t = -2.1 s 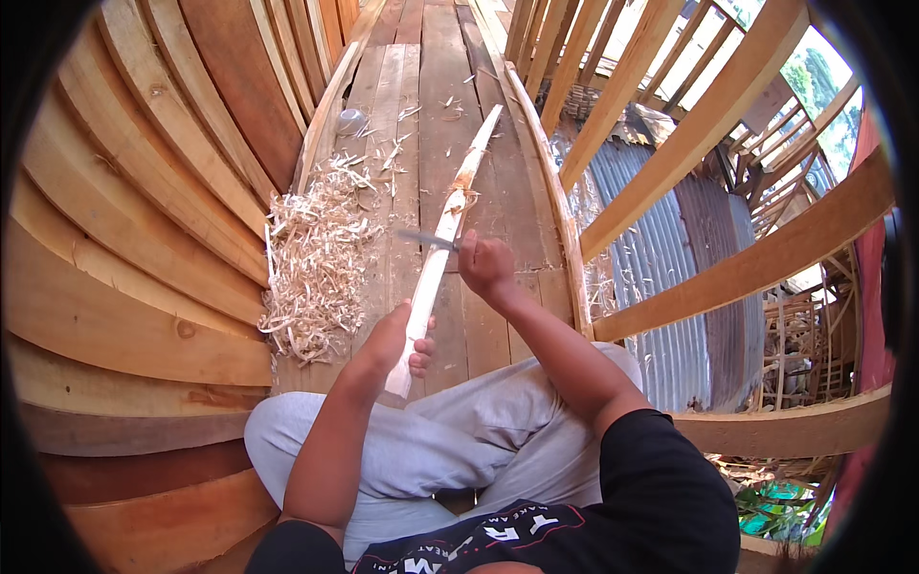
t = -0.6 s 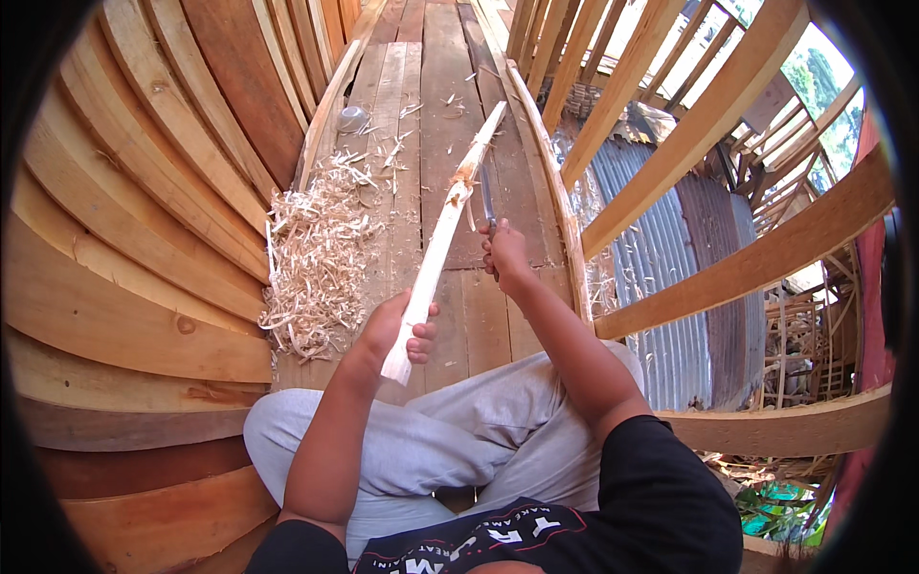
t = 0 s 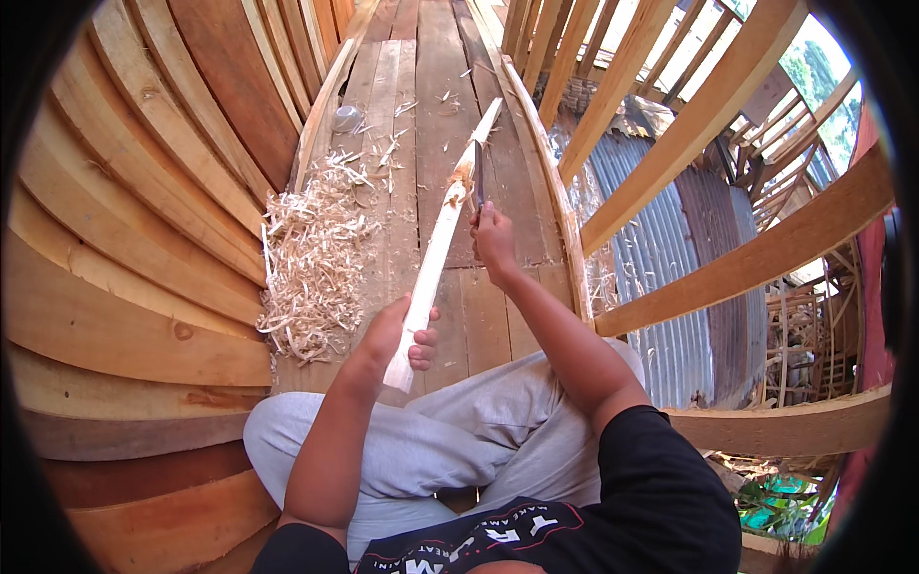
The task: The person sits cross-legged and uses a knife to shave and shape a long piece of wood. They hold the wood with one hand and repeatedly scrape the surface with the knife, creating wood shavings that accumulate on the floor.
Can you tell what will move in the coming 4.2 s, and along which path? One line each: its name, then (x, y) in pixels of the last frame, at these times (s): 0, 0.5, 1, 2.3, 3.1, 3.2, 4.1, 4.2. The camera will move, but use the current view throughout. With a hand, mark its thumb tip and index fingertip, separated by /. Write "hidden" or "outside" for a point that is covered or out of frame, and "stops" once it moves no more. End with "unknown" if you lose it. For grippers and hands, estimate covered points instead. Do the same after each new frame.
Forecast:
knife with dark handle: (478, 191) (462, 240) (460, 193) (487, 188) (470, 187) (474, 187) (483, 192) (485, 190)
right hand: (487, 205)/(473, 227) (471, 248)/(462, 272) (468, 204)/(483, 244) (483, 193)/(495, 230) (484, 199)/(481, 227) (484, 198)/(482, 224) (492, 200)/(502, 229) (495, 200)/(503, 230)

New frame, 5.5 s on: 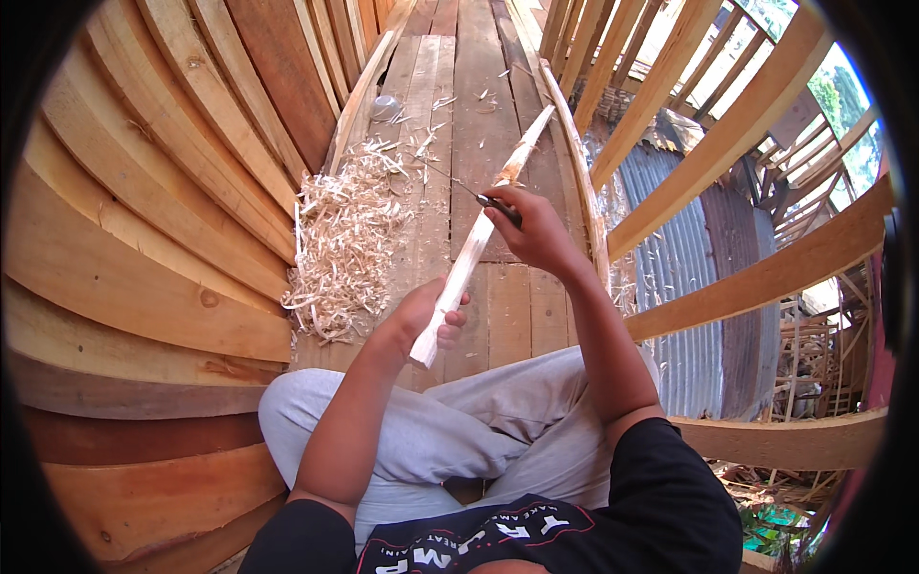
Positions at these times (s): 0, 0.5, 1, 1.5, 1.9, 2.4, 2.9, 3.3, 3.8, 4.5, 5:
knife with dark handle: (475, 195) (491, 214) (489, 220) (474, 249) (481, 227) (469, 243) (451, 264) (478, 229) (486, 227) (464, 248) (466, 240)
left hand: (446, 274)/(465, 299) (446, 272)/(476, 295) (438, 270)/(466, 293) (432, 277)/(446, 310) (438, 278)/(450, 310) (436, 279)/(448, 309) (431, 277)/(445, 311) (434, 281)/(445, 311) (450, 288)/(453, 315) (457, 325)/(454, 319) (461, 324)/(458, 317)
right hand: (492, 211)/(492, 199) (510, 222)/(516, 245) (514, 218)/(510, 254) (506, 239)/(513, 260) (512, 229)/(516, 253) (501, 231)/(508, 256) (494, 240)/(504, 266) (506, 225)/(509, 249) (512, 217)/(514, 240) (504, 216)/(506, 242) (507, 220)/(508, 247)

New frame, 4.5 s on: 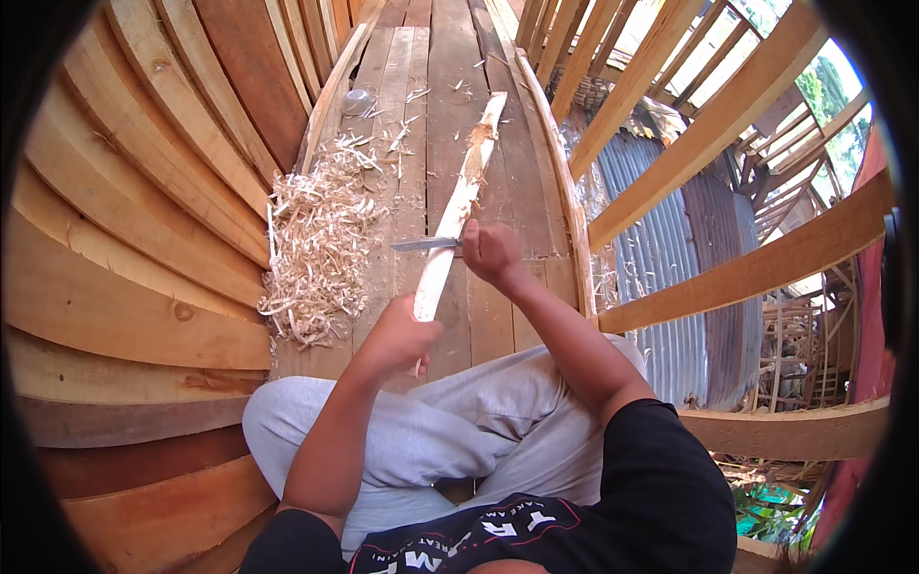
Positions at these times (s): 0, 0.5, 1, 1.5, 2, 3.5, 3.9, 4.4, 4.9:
knife with dark handle: (442, 243) (443, 235) (447, 223) (500, 206) (417, 252) (422, 259) (450, 226) (448, 224) (440, 228)
left hand: (438, 325)/(435, 317) (442, 323)/(438, 316) (446, 328)/(441, 319) (442, 323)/(437, 314) (434, 306)/(433, 298) (419, 324)/(412, 310) stops
right hand: (482, 209)/(485, 235) (486, 213)/(487, 240) (490, 208)/(489, 233) (517, 196)/(516, 225) (449, 237)/(461, 265) (460, 237)/(471, 260) (472, 223)/(477, 247) (459, 231)/(469, 253) (468, 219)/(473, 243)

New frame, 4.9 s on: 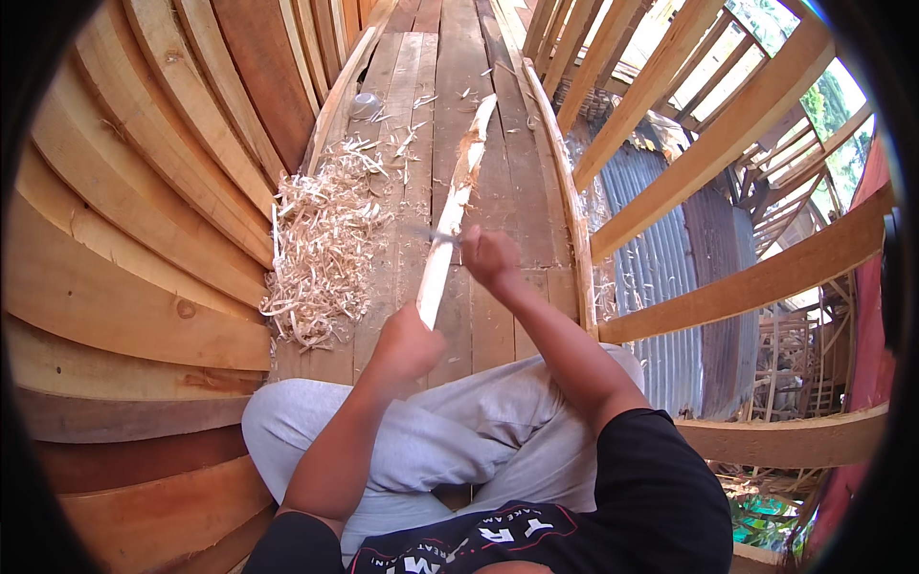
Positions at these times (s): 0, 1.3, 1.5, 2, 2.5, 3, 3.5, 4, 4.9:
knife with dark handle: (445, 237) (482, 203) (508, 184) (471, 189) (466, 204) (578, 198) (453, 196) (505, 257) (529, 211)
left hand: (429, 330)/(421, 317) (437, 344)/(431, 327) (432, 343)/(425, 329) (434, 338)/(427, 322) (434, 343)/(422, 326) (428, 335)/(416, 319) (429, 328)/(421, 320) (450, 316)/(444, 311) (457, 313)/(451, 308)
right hand: (473, 228)/(477, 252) (504, 207)/(510, 220) (504, 201)/(506, 224) (487, 206)/(484, 227) (476, 213)/(490, 249) (574, 194)/(551, 211) (469, 212)/(463, 214) (497, 272)/(497, 271) (511, 238)/(520, 221)

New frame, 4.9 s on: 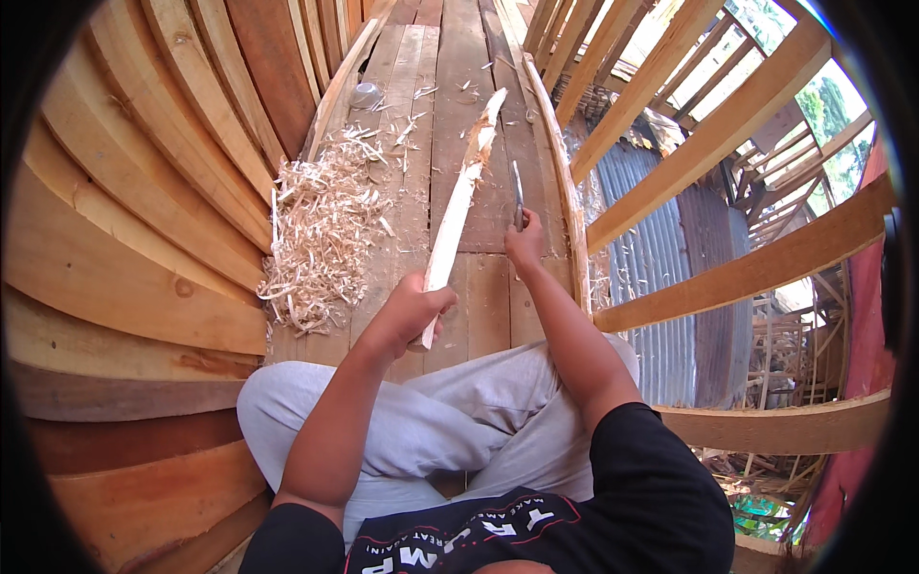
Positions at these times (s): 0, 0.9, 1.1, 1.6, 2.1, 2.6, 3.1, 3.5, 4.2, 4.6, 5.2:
knife with dark handle: (520, 202) (509, 204) (492, 204) (427, 257) (445, 244) (435, 240) (421, 258) (442, 225) (445, 226) (426, 248) (445, 208)
left hand: (449, 298)/(443, 294) (448, 280)/(460, 283) (416, 262)/(440, 280) (414, 266)/(435, 292) (410, 273)/(427, 293) (415, 272)/(431, 294) (413, 275)/(428, 298) (413, 270)/(428, 294) stops
right hand: (501, 229)/(510, 213) (507, 212)/(500, 218) (500, 210)/(489, 222) (460, 241)/(469, 268) (471, 233)/(479, 254) (462, 230)/(472, 254) (457, 235)/(470, 259) (464, 226)/(475, 248) (465, 218)/(472, 240) stops

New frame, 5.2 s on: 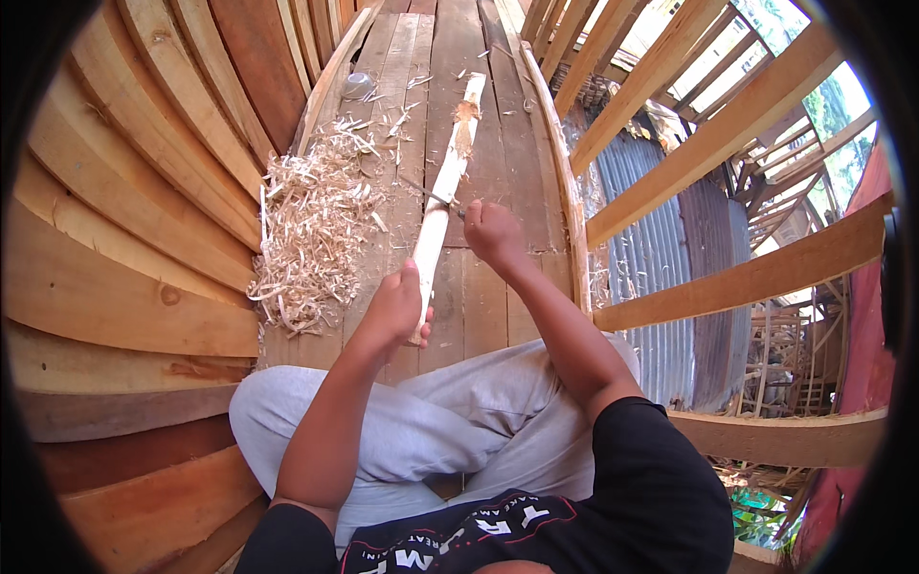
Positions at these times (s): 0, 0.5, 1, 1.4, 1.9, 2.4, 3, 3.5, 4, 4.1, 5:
knife with dark handle: (444, 201) (451, 199) (443, 207) (457, 195) (449, 206) (447, 216) (510, 156) (487, 174) (470, 172) (473, 172) (460, 172)
left hand: (409, 264)/(425, 289) (414, 268)/(428, 294) (418, 271)/(431, 294) (413, 271)/(428, 295) (415, 272)/(429, 295) (417, 272)/(430, 295) (418, 273)/(433, 292) (421, 271)/(434, 294) (425, 277)/(435, 293) unknown
right hand: (466, 208)/(470, 234) (467, 209)/(472, 235) (473, 201)/(474, 228) (473, 201)/(472, 230) (478, 200)/(473, 227) (486, 195)/(478, 222) (510, 170)/(495, 193) (497, 187)/(478, 203) (472, 182)/(486, 218) (477, 179)/(489, 213) (469, 172)/(460, 198)

